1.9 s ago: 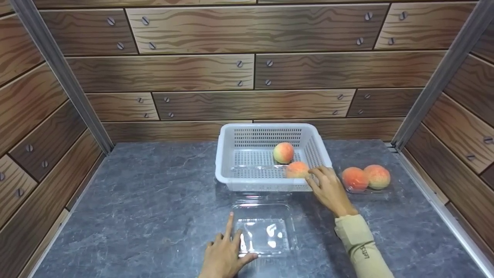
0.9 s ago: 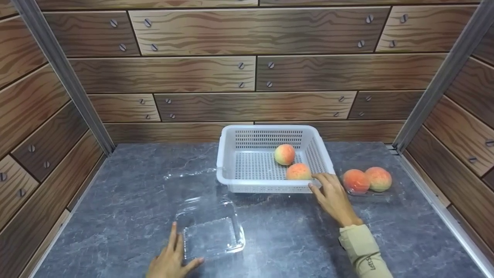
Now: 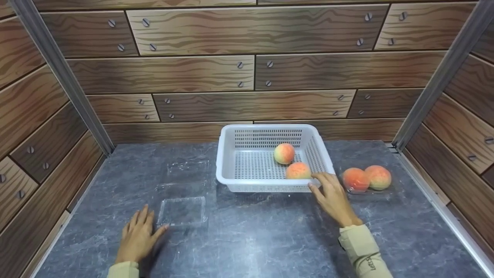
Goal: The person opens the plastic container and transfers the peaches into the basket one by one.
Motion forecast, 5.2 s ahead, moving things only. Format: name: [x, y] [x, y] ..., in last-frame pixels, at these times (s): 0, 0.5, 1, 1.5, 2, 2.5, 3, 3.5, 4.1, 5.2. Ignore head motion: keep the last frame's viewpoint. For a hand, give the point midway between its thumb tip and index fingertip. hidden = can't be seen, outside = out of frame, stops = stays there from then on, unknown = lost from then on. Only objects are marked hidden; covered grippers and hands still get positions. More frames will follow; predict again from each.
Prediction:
empty clear plastic clamshell container: [184, 194] [181, 186] stops
left hand: [171, 219] [167, 209] [169, 207] [173, 203] [190, 199] [218, 203] [250, 216] [271, 217] [294, 217] [312, 219]
right hand: [315, 182] [316, 184] [316, 185] [319, 185] [327, 182] [336, 184] [347, 187] [360, 189] [368, 192] [380, 191]

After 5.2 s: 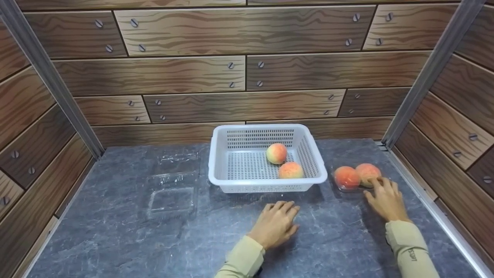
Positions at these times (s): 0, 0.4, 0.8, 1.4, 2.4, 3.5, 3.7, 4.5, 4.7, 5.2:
left hand: [304, 217] [312, 216] [324, 211] [339, 206] [346, 199] [348, 197] [348, 196] [354, 199] stops
right hand: [370, 188] [369, 188] [369, 189] [365, 191] [364, 192] [376, 188] [376, 189] [377, 187] [379, 187] [382, 187]

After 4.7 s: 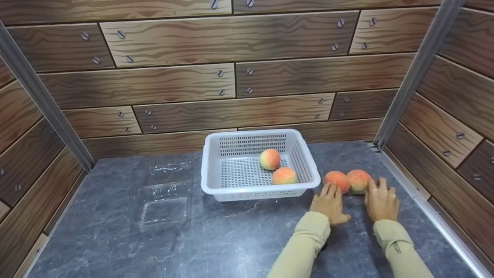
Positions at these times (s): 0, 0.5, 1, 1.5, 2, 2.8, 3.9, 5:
left hand: [349, 203] [350, 205] [346, 198] [345, 195] [344, 192] [345, 191] [347, 194] [347, 195]

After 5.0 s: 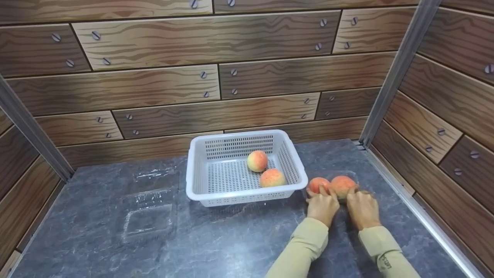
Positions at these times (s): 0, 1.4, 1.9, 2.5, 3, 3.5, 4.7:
left hand: [335, 195] [331, 195] [329, 201] [326, 202] [321, 201] [318, 201] [283, 200]
right hand: [360, 193] [360, 194] [361, 187] [359, 185] [359, 187] [356, 191] [337, 207]

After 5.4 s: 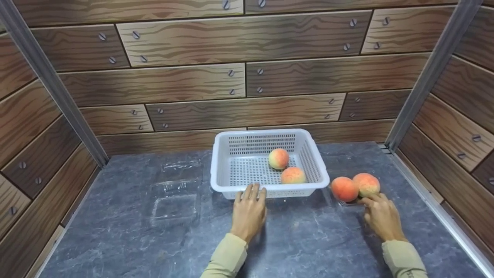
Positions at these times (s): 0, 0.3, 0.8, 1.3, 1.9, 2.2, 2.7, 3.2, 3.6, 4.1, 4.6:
left hand: [271, 197] [251, 189] [235, 180] [232, 176] stops
right hand: [366, 206] [362, 204] [357, 194] [354, 188] [351, 186] [350, 187] [345, 187] stops

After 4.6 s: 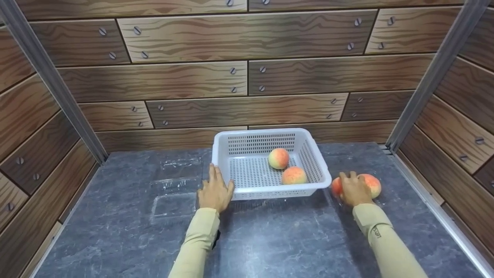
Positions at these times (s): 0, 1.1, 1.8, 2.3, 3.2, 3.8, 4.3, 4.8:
red-orange peach: [343, 188] [343, 187] [344, 186] [344, 180] [346, 168] [345, 166] [343, 162] [337, 160]
right hand: [345, 187] [345, 186] [345, 187] [346, 181] [348, 170] [347, 167] [345, 164] [340, 162]

